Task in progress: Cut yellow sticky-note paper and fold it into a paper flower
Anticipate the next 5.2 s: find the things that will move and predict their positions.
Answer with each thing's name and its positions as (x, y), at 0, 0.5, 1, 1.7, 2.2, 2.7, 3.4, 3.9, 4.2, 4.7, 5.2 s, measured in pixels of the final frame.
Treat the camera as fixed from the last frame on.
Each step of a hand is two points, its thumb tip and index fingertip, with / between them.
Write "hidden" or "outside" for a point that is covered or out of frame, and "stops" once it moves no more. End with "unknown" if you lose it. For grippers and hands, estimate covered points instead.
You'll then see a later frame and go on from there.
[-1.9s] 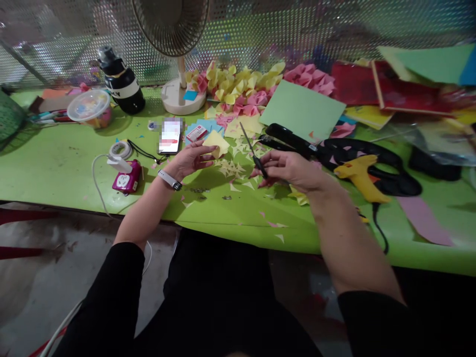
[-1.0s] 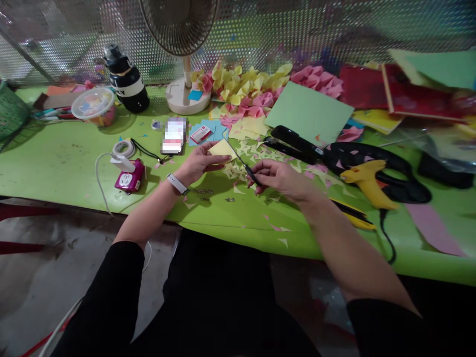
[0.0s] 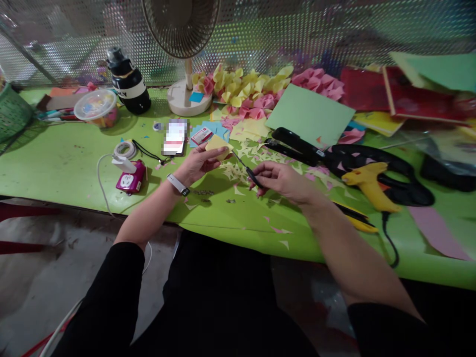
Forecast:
yellow sticky note: (217, 146) (216, 144) (221, 148) (214, 145) (217, 148) (219, 150) (218, 150) (217, 151) (217, 152) (220, 155) (222, 156)
left hand: (223, 150)/(220, 147) (225, 151)/(222, 145) (231, 157)/(227, 152) (227, 150)/(226, 149) (230, 154)/(227, 152) (233, 159)/(230, 155) (231, 159)/(229, 151) (231, 160)/(228, 152) (231, 160)/(228, 154) (233, 163)/(230, 158) (234, 166)/(232, 156)

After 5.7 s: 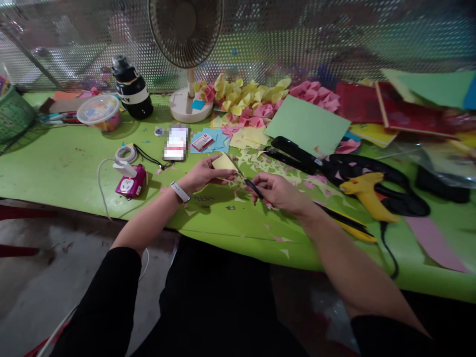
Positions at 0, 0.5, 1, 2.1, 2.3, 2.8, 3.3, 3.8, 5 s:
black-handled scissors: (248, 181) (262, 168) (259, 170) hidden hidden hidden hidden hidden (251, 169)
yellow sticky note: (224, 164) (195, 174) (202, 186) stops
thin yellow paper strip: hidden hidden hidden (234, 170) (233, 168) (234, 167) (235, 166) (241, 159) (237, 181)
left hand: (233, 173)/(234, 161) (207, 173)/(198, 172) (211, 187)/(208, 184) (233, 172)/(228, 176) (232, 164)/(231, 169) (227, 162)/(229, 166) (231, 163)/(231, 166) (232, 173)/(231, 174) (226, 160)/(229, 162)
right hand: (242, 190)/(251, 190) (259, 175)/(267, 173) (262, 176)/(272, 175) (238, 172)/(236, 174) (235, 173)/(233, 176) (239, 167)/(236, 169) (238, 166)/(235, 170) (240, 162)/(237, 157) (238, 186)/(243, 182)

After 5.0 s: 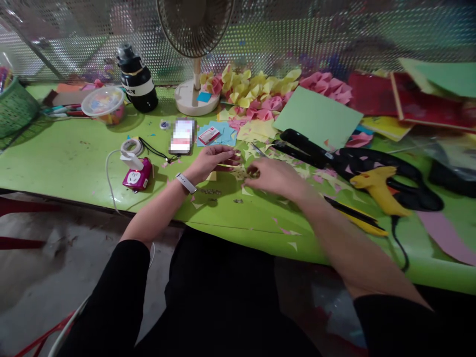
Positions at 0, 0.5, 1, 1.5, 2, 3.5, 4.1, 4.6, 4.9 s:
thin yellow paper strip: (244, 175) (268, 152) (312, 112) (246, 156) stops
wooden toothpick: (226, 166) (225, 165) (228, 166) (235, 164) (239, 164) hidden hidden hidden hidden
left hand: (234, 153)/(237, 154) (233, 152)/(235, 153) (234, 153)/(239, 155) (241, 160)/(241, 157) (243, 157)/(242, 157) stops
right hand: (245, 179)/(250, 176) (259, 170)/(257, 173) (291, 132)/(295, 132) (249, 162)/(246, 164) (244, 164)/(243, 166) (244, 166)/(240, 166) (241, 168)/(235, 169) (242, 164)/(239, 164) (240, 167)/(237, 165)

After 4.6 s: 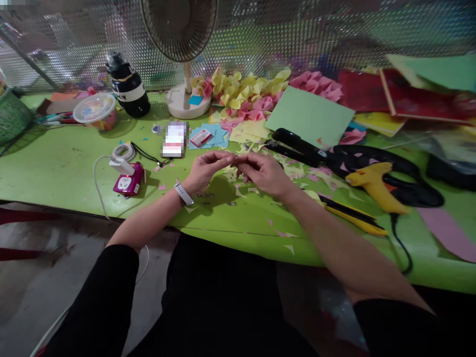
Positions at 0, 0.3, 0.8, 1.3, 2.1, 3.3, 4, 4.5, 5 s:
thin yellow paper strip: (234, 161) (236, 161) (236, 160) (236, 159) (237, 158) (229, 169) (225, 185) (242, 152) (239, 155)
left hand: (234, 160)/(230, 158) (234, 160)/(230, 161) (234, 161)/(229, 160) (235, 161)/(232, 161) (235, 161)/(231, 161) (228, 169)/(221, 168) (223, 187)/(219, 184) (235, 159)/(237, 161) (233, 159)/(235, 159)
right hand: (232, 166)/(230, 166) (231, 169)/(228, 167) (231, 168)/(228, 167) (232, 168)/(227, 167) (232, 169)/(228, 170) (247, 165)/(245, 169) (233, 191)/(232, 195) (244, 154)/(242, 152) (244, 155)/(239, 153)

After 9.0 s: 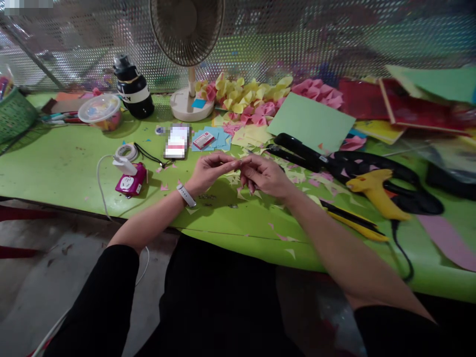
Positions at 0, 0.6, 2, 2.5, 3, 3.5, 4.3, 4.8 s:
wooden toothpick: hidden hidden hidden hidden (240, 167) (229, 177) hidden hidden
small yellow paper flower: hidden hidden (230, 162) (230, 162) (230, 162) (230, 162) (230, 162) (227, 141)
left hand: (238, 165)/(235, 165) (238, 166)/(235, 165) (232, 160)/(228, 158) (235, 168)/(235, 164) (237, 171)/(238, 158) (220, 166)/(218, 165) (224, 160)/(221, 150) (217, 144)/(213, 145)
right hand: (238, 168)/(235, 170) (237, 169)/(236, 170) (246, 165)/(246, 165) (240, 168)/(236, 163) (240, 169)/(232, 167) (236, 185)/(232, 188) (286, 157)/(281, 157) (359, 190)/(349, 187)

